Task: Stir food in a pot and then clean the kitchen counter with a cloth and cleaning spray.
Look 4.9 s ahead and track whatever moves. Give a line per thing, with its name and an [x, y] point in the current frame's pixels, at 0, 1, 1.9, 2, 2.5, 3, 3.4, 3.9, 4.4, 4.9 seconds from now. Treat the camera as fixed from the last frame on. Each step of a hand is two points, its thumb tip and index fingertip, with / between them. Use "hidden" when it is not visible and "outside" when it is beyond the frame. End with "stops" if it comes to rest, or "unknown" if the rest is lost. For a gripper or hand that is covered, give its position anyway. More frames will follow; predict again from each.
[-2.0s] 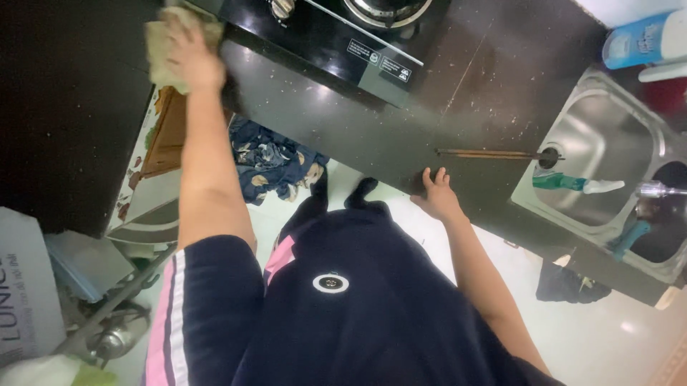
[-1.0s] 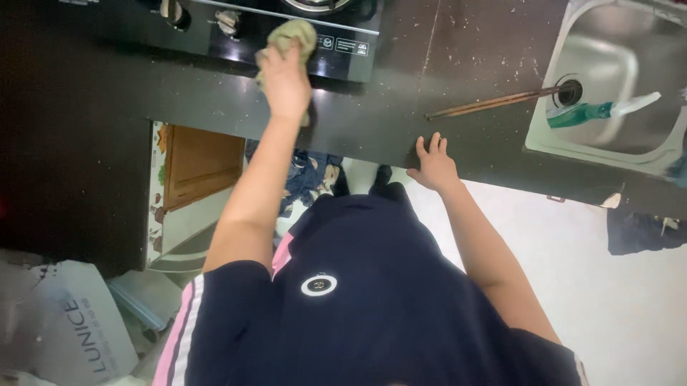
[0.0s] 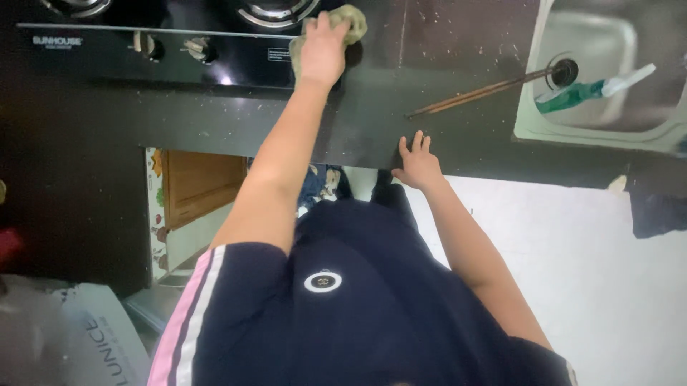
yellow-green cleaning cloth: [331, 34] [300, 73] [258, 118] [267, 120] [268, 126] [280, 118] [200, 114] [91, 226] [135, 137] [262, 100]
left hand: [337, 47]/[348, 23] [301, 98]/[304, 71] [282, 140]/[270, 106] [285, 145]/[280, 106] [284, 143]/[291, 111] [296, 128]/[301, 106] [213, 121]/[213, 96] [117, 227]/[82, 215] [145, 117]/[142, 115] [280, 114]/[287, 104]
right hand: [394, 174]/[403, 136] [393, 172]/[402, 135] [385, 167]/[393, 129] [381, 165]/[390, 126] [378, 166]/[387, 120] [352, 149]/[354, 109] [327, 130]/[345, 89] [320, 131]/[358, 89] [319, 132]/[356, 86] [325, 130]/[360, 85]

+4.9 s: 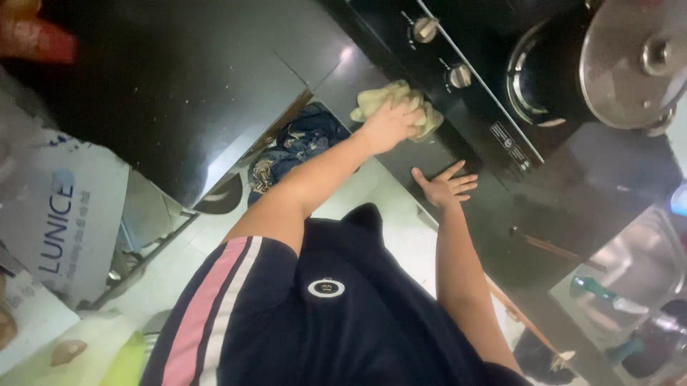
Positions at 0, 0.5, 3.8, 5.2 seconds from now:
yellow-green cleaning cloth: [397, 108] [208, 22] outside outside
left hand: [401, 134]/[412, 131] [227, 1]/[225, 12] outside outside

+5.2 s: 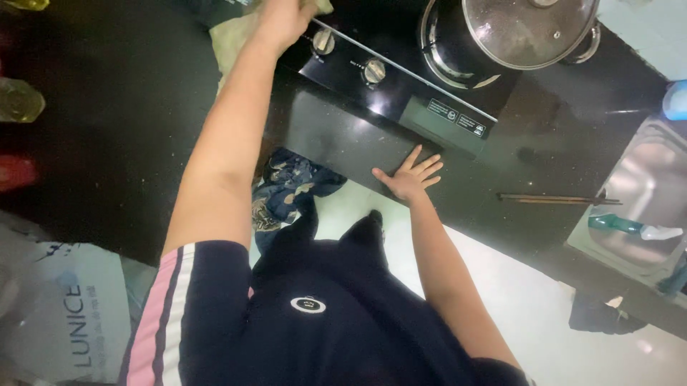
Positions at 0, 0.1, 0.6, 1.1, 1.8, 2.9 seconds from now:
yellow-green cleaning cloth: [245, 38] [249, 35] [226, 36] [243, 24] [244, 33] [235, 44]
left hand: [316, 4]/outside [323, 12]/[321, 1] [293, 32]/[309, 29] [312, 18]/[324, 13] [312, 15]/[322, 13] [282, 14]/[290, 6]

